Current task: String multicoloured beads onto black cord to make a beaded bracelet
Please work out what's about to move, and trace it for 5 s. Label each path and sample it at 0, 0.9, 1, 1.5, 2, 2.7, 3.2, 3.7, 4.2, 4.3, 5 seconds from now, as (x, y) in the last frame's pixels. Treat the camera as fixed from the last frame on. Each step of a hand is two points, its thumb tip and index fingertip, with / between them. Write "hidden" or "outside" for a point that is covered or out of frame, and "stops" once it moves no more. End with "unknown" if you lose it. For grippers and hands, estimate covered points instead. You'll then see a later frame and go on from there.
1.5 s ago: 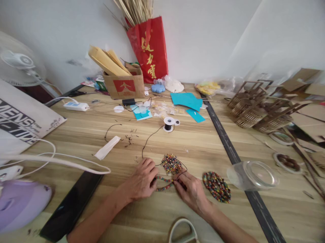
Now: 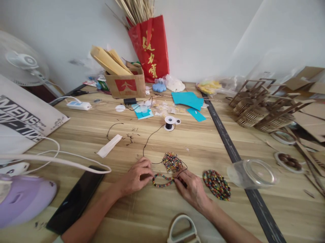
left hand: (152, 176)/(153, 181) (152, 179)/(153, 184) (152, 179)/(152, 185) (152, 181)/(154, 185) (153, 182)/(154, 186) (155, 185)/(156, 187) (157, 186)/(158, 187) (158, 185)/(158, 188) (163, 186)/(163, 188) (162, 185)/(163, 188) (166, 185)/(166, 185)

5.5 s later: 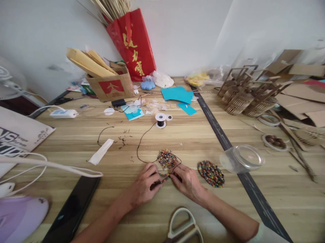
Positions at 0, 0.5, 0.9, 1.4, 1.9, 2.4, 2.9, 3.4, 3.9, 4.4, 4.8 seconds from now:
multicoloured beaded bracelet: (165, 178) (166, 177) (166, 176) (166, 176) (164, 176) (163, 183) (164, 180) (162, 188) (161, 190) (160, 189) (159, 187)
left hand: (161, 182)/(162, 184) (161, 183)/(166, 183) (162, 183)/(167, 183) (161, 184)/(168, 181) (162, 180)/(169, 175) (167, 179)/(164, 176) (167, 180)/(164, 180) (168, 182)/(163, 180) (167, 181)/(163, 181) (165, 178)/(164, 179) (164, 174)/(162, 178)
right hand: (172, 173)/(170, 177) (172, 174)/(170, 176) (173, 174)/(170, 176) (172, 174)/(170, 176) (169, 176)/(167, 178) (166, 176)/(166, 177) (165, 176)/(166, 179) (164, 176)/(166, 176) (163, 177)/(164, 179) (165, 175)/(164, 177) (166, 170)/(168, 181)

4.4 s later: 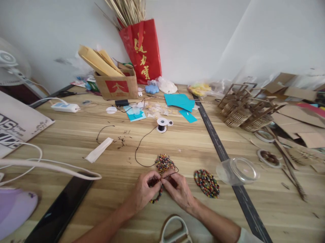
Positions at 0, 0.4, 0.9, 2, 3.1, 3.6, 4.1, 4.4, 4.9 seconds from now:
right hand: (162, 180)/(161, 182) (164, 175)/(164, 186) (161, 185)/(159, 175) (164, 181)/(162, 182) (165, 180)/(164, 183) (164, 184)/(163, 181) (159, 192)/(162, 189) (162, 187)/(161, 186) (165, 184)/(160, 185)

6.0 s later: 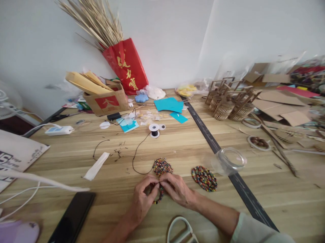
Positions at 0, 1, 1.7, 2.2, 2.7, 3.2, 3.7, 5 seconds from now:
multicoloured beaded bracelet: (158, 194) (156, 189) (160, 185) (159, 185) (160, 186) (161, 188) (161, 193) (162, 196)
left hand: (158, 184)/(160, 187) (155, 177)/(154, 181) (154, 179)/(153, 184) (153, 184)/(155, 186) (153, 184)/(154, 187) (153, 186)/(157, 190) (155, 184)/(155, 188) (161, 186)/(159, 188)

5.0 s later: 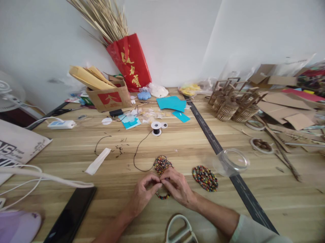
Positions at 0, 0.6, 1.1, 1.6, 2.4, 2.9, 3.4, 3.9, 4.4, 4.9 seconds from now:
multicoloured beaded bracelet: (162, 193) (160, 187) (160, 194) (162, 200) stops
left hand: (162, 184)/(159, 185) (158, 180)/(156, 182) (162, 183)/(157, 186) (159, 185)/(159, 190) (158, 183)/(158, 187) (158, 185)/(158, 188) (160, 185)/(158, 187) (158, 182)/(154, 190) stops
right hand: (163, 181)/(160, 183) (163, 178)/(160, 178) (163, 184)/(160, 185) (160, 189)/(159, 187) (163, 184)/(156, 182) (161, 183)/(159, 186) (162, 184)/(159, 185) stops

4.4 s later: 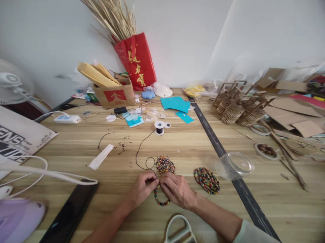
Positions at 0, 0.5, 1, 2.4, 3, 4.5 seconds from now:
multicoloured beaded bracelet: (162, 196) (162, 197) (162, 197) (162, 194) (162, 193) (160, 189)
right hand: (162, 185)/(160, 186) (163, 185)/(160, 186) (163, 184)/(160, 186) (162, 186)/(159, 184) (162, 178)/(161, 181) (165, 182)/(166, 185)

